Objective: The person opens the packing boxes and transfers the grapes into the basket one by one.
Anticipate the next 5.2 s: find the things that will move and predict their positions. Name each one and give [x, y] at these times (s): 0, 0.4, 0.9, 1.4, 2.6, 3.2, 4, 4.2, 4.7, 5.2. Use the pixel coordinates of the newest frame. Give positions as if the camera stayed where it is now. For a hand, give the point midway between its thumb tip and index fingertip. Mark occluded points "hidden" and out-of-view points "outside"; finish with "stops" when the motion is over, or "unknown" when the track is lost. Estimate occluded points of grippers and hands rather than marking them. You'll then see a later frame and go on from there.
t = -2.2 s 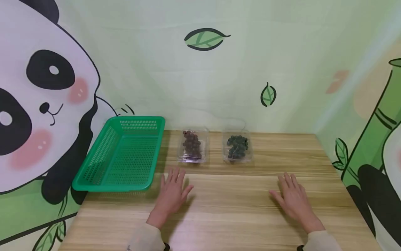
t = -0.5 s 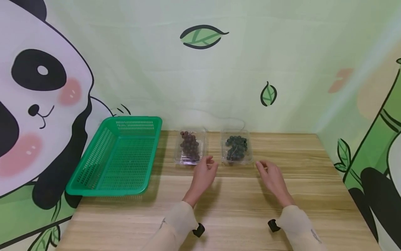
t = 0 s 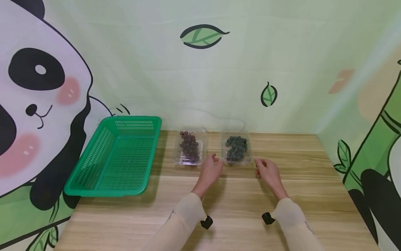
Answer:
clear plastic box of dark green grapes: [236, 149] [236, 149] [236, 148] [236, 148] [236, 154] [237, 160] [237, 169] [238, 170] [238, 176] [238, 181]
left hand: [215, 154] [215, 154] [215, 154] [218, 155] [218, 167] [218, 173] [218, 181] [219, 183] [219, 189] [219, 193]
right hand: [249, 157] [246, 154] [243, 152] [243, 155] [243, 161] [244, 167] [245, 177] [246, 178] [247, 184] [248, 189]

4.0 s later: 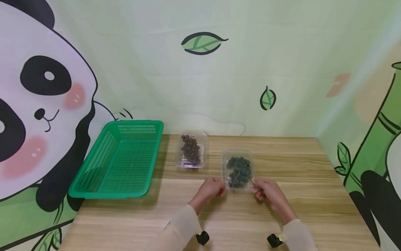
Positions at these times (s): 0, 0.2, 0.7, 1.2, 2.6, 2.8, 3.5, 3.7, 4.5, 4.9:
clear plastic box of dark green grapes: [238, 172] [238, 173] [239, 178] [239, 183] [240, 196] [240, 196] [240, 196] stops
left hand: [219, 184] [220, 186] [221, 191] [220, 195] [221, 208] [221, 208] [222, 210] [222, 211] [225, 215] [226, 216]
right hand: [246, 179] [247, 181] [248, 186] [249, 192] [251, 205] [251, 205] [252, 205] [253, 204] [254, 202] [254, 199]

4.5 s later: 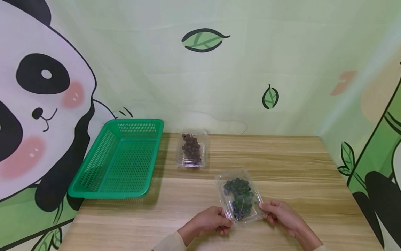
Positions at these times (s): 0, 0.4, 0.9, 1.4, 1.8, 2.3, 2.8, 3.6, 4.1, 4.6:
left hand: [226, 215] [227, 216] [219, 206] [206, 189] [206, 181] [210, 185] [210, 191] [212, 198] [214, 202] [216, 203]
right hand: [256, 202] [256, 200] [253, 196] [252, 194] [252, 193] [253, 192] [253, 189] [253, 181] [252, 176] [251, 175]

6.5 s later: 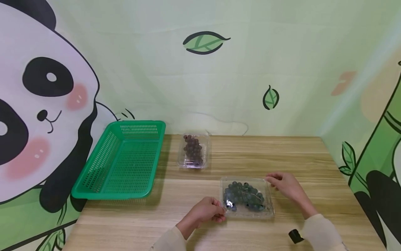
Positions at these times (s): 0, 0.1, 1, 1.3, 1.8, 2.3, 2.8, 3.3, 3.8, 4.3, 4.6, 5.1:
right hand: [259, 173] [259, 172] [254, 175] [251, 176] [246, 179] [240, 182] [237, 186] [231, 190] [224, 196] [221, 197] [220, 199] [219, 202]

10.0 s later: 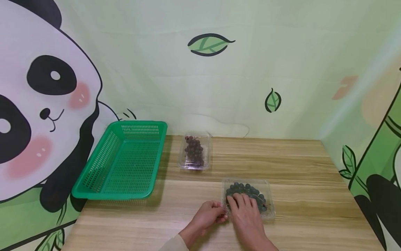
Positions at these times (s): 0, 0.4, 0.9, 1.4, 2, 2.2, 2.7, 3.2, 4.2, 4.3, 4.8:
right hand: [226, 197] [235, 196] [243, 198] [251, 198] [253, 200] [253, 200] [253, 200] [253, 200] [261, 199] [261, 198] [265, 185]

